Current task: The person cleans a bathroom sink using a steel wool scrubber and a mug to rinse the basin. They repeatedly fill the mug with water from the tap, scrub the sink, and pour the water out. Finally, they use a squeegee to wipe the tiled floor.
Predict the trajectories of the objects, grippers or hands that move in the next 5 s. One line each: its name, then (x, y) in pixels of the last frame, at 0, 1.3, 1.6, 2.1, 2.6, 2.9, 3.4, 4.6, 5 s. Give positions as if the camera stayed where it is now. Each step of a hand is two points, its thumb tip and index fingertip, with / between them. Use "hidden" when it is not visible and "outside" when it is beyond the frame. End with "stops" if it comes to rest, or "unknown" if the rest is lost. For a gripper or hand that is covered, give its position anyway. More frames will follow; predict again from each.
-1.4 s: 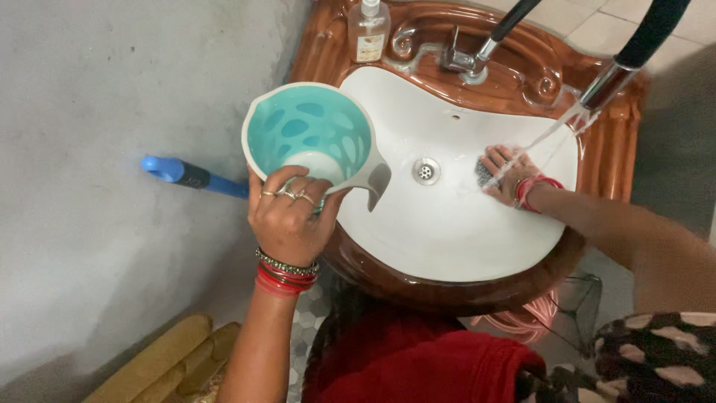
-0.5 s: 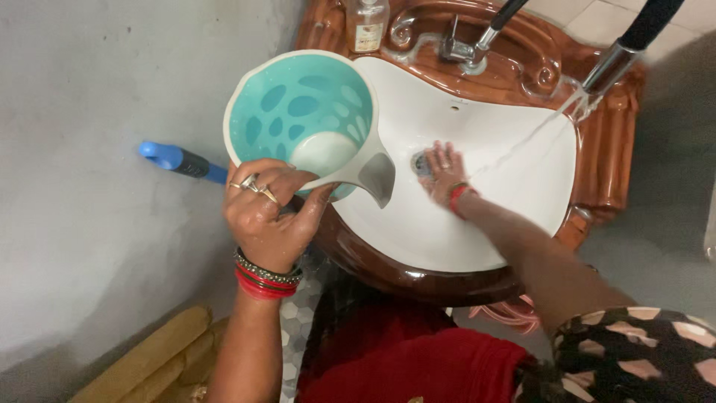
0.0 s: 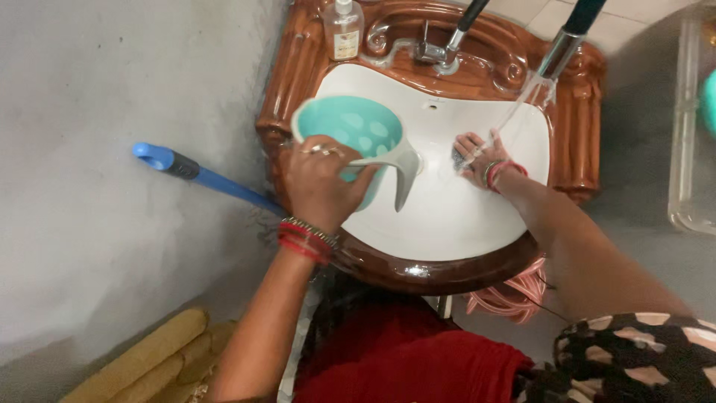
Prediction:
white and teal spotted mug: (352, 143) (436, 142) (449, 143) (444, 137) (444, 137) (439, 139) (524, 116) (459, 156) (449, 145)
steel wool scrubber: (461, 156) (508, 176) (468, 174) (407, 171) stops
left hand: (374, 166)/(357, 162) (494, 106)/(493, 124) (454, 99)/(453, 108) (433, 86)/(423, 49) (388, 91)/(403, 49) (390, 98)/(404, 56) (429, 93)/(431, 86) (452, 59)/(427, 33) (448, 103)/(463, 67)
right hand: (456, 179)/(450, 152) (527, 150)/(515, 164) (519, 85)/(518, 92) (467, 46)/(482, 34) (465, 88)/(493, 48) (411, 150)/(422, 114) (541, 142)/(535, 128) (477, 177)/(478, 171) (453, 175)/(454, 170)

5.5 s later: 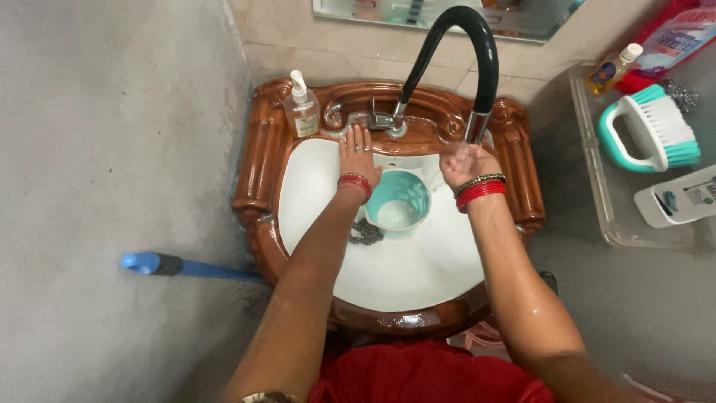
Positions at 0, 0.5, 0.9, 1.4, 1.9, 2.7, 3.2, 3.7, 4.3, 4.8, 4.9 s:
white and teal spotted mug: (398, 201) (398, 201) (398, 201) (398, 201) (399, 214) (435, 199) (456, 188) (452, 193) (433, 224) stops
steel wool scrubber: (367, 232) (367, 232) (367, 232) (367, 232) (383, 237) (405, 245) (425, 252) (455, 291) (491, 274) (478, 292) (520, 263)
left hand: (381, 168)/(364, 130) (381, 159)/(361, 128) (382, 157)/(362, 123) (374, 156)/(368, 127) (375, 223)/(369, 224) (406, 195)/(407, 191) (428, 194)/(421, 164) (424, 202)/(421, 173) (411, 224)/(413, 207) stops
right hand: (473, 144)/(472, 149) (398, 106)/(377, 84) (414, 115)/(390, 105) (389, 196)/(378, 172) (467, 199)/(452, 205) (396, 274)/(393, 240) (418, 281)/(416, 255) (429, 304)/(437, 304) (480, 279)/(485, 269) (472, 302)/(473, 288) (510, 278)/(516, 255)

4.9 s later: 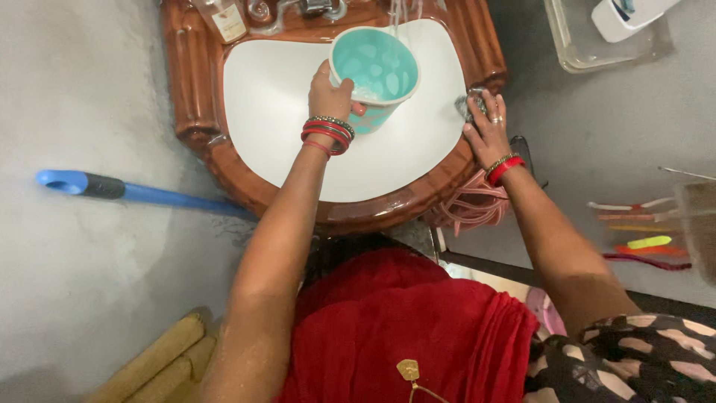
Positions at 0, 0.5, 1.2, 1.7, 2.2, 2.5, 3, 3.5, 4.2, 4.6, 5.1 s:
white and teal spotted mug: (373, 74) (380, 75) (396, 95) (399, 72) (333, 69) (269, 85) (130, 94) (138, 102) (87, 91) (125, 111) (160, 131)
steel wool scrubber: (473, 104) (449, 134) (483, 113) (383, 197) (348, 152) (383, 100) (263, 86) (369, 83) (350, 155) (248, 76) (356, 76)
left hand: (348, 83)/(346, 61) (356, 86)/(354, 65) (370, 109)/(363, 85) (370, 81)/(356, 56) (301, 76)/(283, 36) (313, 115)/(321, 92) (196, 124)/(185, 80) (184, 127)/(170, 82) (152, 126)/(122, 70) (182, 140)/(155, 91) (193, 157)/(176, 112)
right hand: (465, 122)/(468, 97) (456, 151)/(451, 126) (473, 129)/(480, 101) (384, 215)/(377, 199) (350, 173)/(348, 148) (378, 126)/(386, 93) (253, 110)/(267, 83) (377, 106)/(368, 75) (366, 166)/(345, 159) (256, 119)/(258, 94) (373, 92)/(356, 75)

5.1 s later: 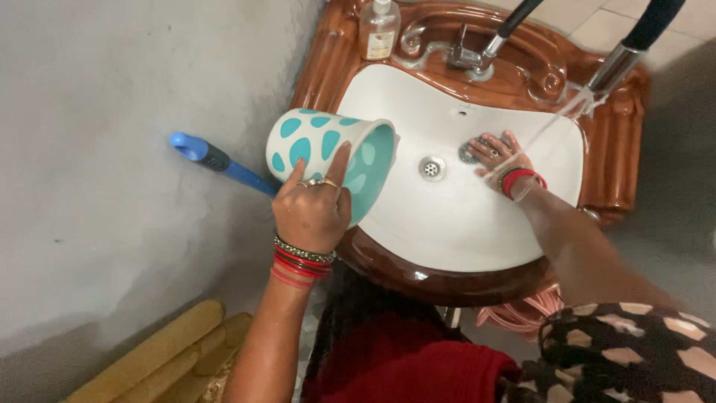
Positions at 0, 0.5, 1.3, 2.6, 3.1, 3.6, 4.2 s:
white and teal spotted mug: (331, 159) (339, 171) (358, 186) (469, 173) (446, 138) (453, 135) (468, 168)
steel wool scrubber: (472, 151) (452, 154) (420, 159) (561, 143) (433, 168) (490, 172) (447, 242)
left hand: (332, 184)/(347, 143) (334, 191)/(348, 145) (345, 198)/(357, 150) (440, 161)/(434, 141) (407, 141)/(402, 113) (419, 134)/(412, 104) (442, 166)/(429, 138)
right hand: (477, 171)/(471, 148) (374, 214)/(369, 188) (399, 181)/(417, 155) (557, 171)/(573, 154) (427, 191)/(430, 176) (498, 182)/(501, 175) (455, 254)/(457, 251)

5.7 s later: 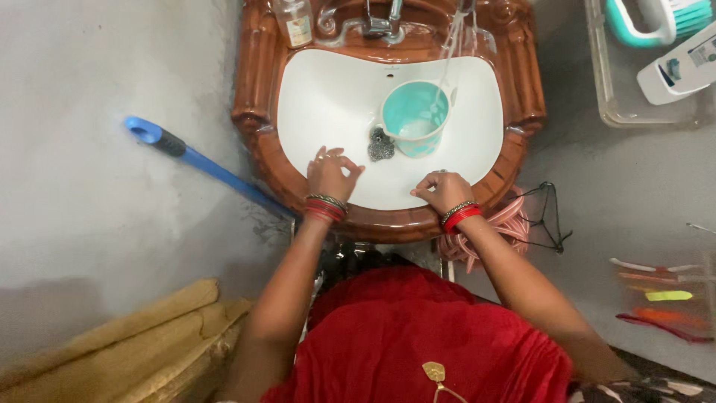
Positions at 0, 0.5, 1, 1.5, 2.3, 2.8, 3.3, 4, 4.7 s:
white and teal spotted mug: (415, 118) (415, 118) (415, 118) (415, 118) (415, 118) (415, 118) (415, 118) (422, 113) (444, 108)
left hand: (362, 170)/(353, 171) (374, 191)/(364, 194) (378, 190)/(366, 197) (376, 186)/(368, 191) (377, 199)/(372, 204) stops
right hand: (414, 193)/(424, 191) (423, 180)/(428, 184) (428, 199)/(436, 200) (430, 190)/(437, 195) (436, 199)/(437, 201) (435, 199)/(435, 201) (434, 198)/(435, 199) (419, 158)/(418, 128) (453, 122)/(451, 112)

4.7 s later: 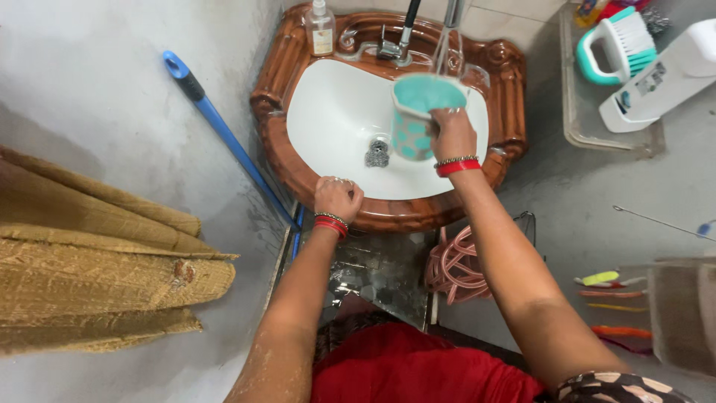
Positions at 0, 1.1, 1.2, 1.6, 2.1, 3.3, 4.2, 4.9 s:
white and teal spotted mug: (425, 114) (425, 71) (428, 65) (438, 64) (498, 242) (450, 343) (442, 294) (420, 363)
chrome tap handle: (387, 48) (383, 39) (386, 35) (395, 34) hidden hidden hidden hidden
left hand: (357, 186)/(353, 193) (385, 51)/(378, 57) (396, 39)/(386, 44) (388, 57)/(393, 38) (369, 153)/(370, 149) (358, 206)/(390, 199) (389, 178)/(406, 177) (379, 283)/(380, 264)
right hand: (431, 126)/(430, 117) (435, 93)/(436, 83) (436, 92)/(438, 82) (445, 90)/(448, 79) (502, 282)/(506, 280) (441, 328)/(444, 317) (432, 292)/(434, 291) (414, 371)/(413, 371)

